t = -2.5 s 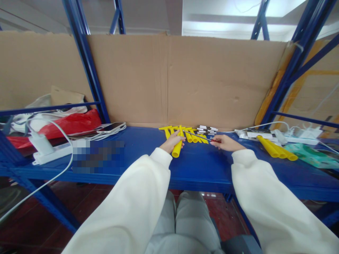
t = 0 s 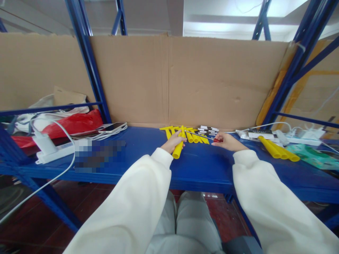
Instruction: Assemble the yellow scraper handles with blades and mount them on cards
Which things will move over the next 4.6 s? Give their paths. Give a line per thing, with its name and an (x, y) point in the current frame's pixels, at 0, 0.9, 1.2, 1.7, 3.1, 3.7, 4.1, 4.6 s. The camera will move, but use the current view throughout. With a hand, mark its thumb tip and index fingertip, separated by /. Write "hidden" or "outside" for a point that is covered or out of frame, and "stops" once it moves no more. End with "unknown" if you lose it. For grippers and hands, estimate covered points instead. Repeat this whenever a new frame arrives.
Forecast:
right hand: (209, 143)/(216, 141) (210, 144)/(217, 140) (210, 143)/(216, 142) (212, 142)/(215, 143) (213, 141)/(216, 141) (213, 142)/(215, 143) (215, 145)/(215, 145) (214, 147)/(214, 148)

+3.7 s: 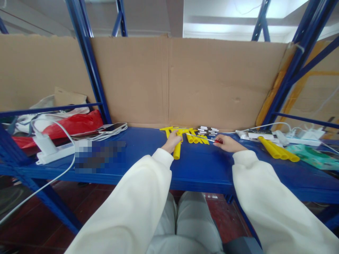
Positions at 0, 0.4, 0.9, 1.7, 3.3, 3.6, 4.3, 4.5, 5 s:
yellow scraper handle: (178, 145) (179, 143) (180, 144) (180, 144) (180, 145) (180, 145) (179, 145) (179, 146) (173, 135)
black and white card: hidden hidden hidden hidden (206, 129) (205, 126) (203, 117) (199, 120) (195, 121)
left hand: (183, 140)/(178, 129) (183, 141)/(178, 130) (184, 141)/(179, 130) (185, 140)/(181, 130) (177, 135)/(178, 128) (176, 133)/(178, 128) (178, 137)/(178, 134) (182, 140)/(180, 140) (174, 127)/(173, 128)
right hand: (214, 143)/(215, 143) (216, 145)/(215, 145) (214, 147)/(214, 148) (211, 147)/(214, 148) (207, 128)/(210, 129) unknown

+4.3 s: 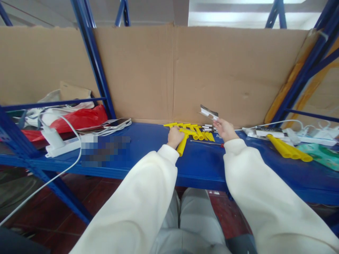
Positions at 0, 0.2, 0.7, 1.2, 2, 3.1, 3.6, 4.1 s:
yellow scraper handle: (183, 142) (183, 142) (178, 131) (173, 126) (186, 131) (201, 140) (202, 140) (203, 143)
black and white card: (209, 113) (205, 116) (201, 117) (198, 123) (188, 126) (192, 122) (189, 123) (189, 126)
left hand: (182, 133)/(182, 130) (186, 136)/(184, 137) (179, 123)/(178, 124) (169, 117)/(169, 123) (181, 118)/(177, 123) (181, 115)/(187, 123) (187, 124)/(186, 125) (188, 127)/(186, 126)
right hand: (214, 119)/(218, 118) (211, 123)/(214, 119) (208, 125)/(211, 121) (203, 125)/(207, 123) (196, 129)/(201, 127) (199, 125)/(204, 125) (197, 126)/(202, 124) (190, 136)/(194, 130)

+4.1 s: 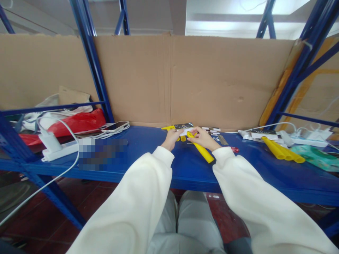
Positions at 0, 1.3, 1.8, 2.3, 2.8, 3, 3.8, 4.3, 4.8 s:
yellow scraper handle: (199, 146) (198, 146) (198, 145) (219, 139) (269, 136) (262, 137) (264, 145) stops
black and white card: (185, 129) (183, 133) (184, 129) (212, 121) (263, 127) (262, 132) stops
left hand: (184, 130)/(183, 129) (175, 130)/(175, 127) (176, 124)/(171, 123) (177, 130)/(173, 125) (179, 132)/(175, 126) (180, 132)/(177, 127) (175, 139)/(172, 134) (174, 138)/(173, 135) (172, 134)/(172, 132)
right hand: (187, 139)/(191, 133) (191, 145)/(181, 142) (190, 144)/(181, 138) (212, 135)/(207, 128) (257, 137)/(255, 134) (258, 139)/(256, 138) (224, 125)/(221, 123) (220, 135)/(217, 134) (221, 136)/(218, 134)

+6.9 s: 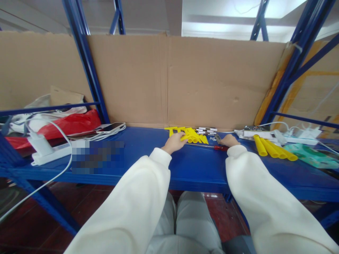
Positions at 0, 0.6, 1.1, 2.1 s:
metal scraper blade: hidden (220, 129) (192, 134) (197, 135)

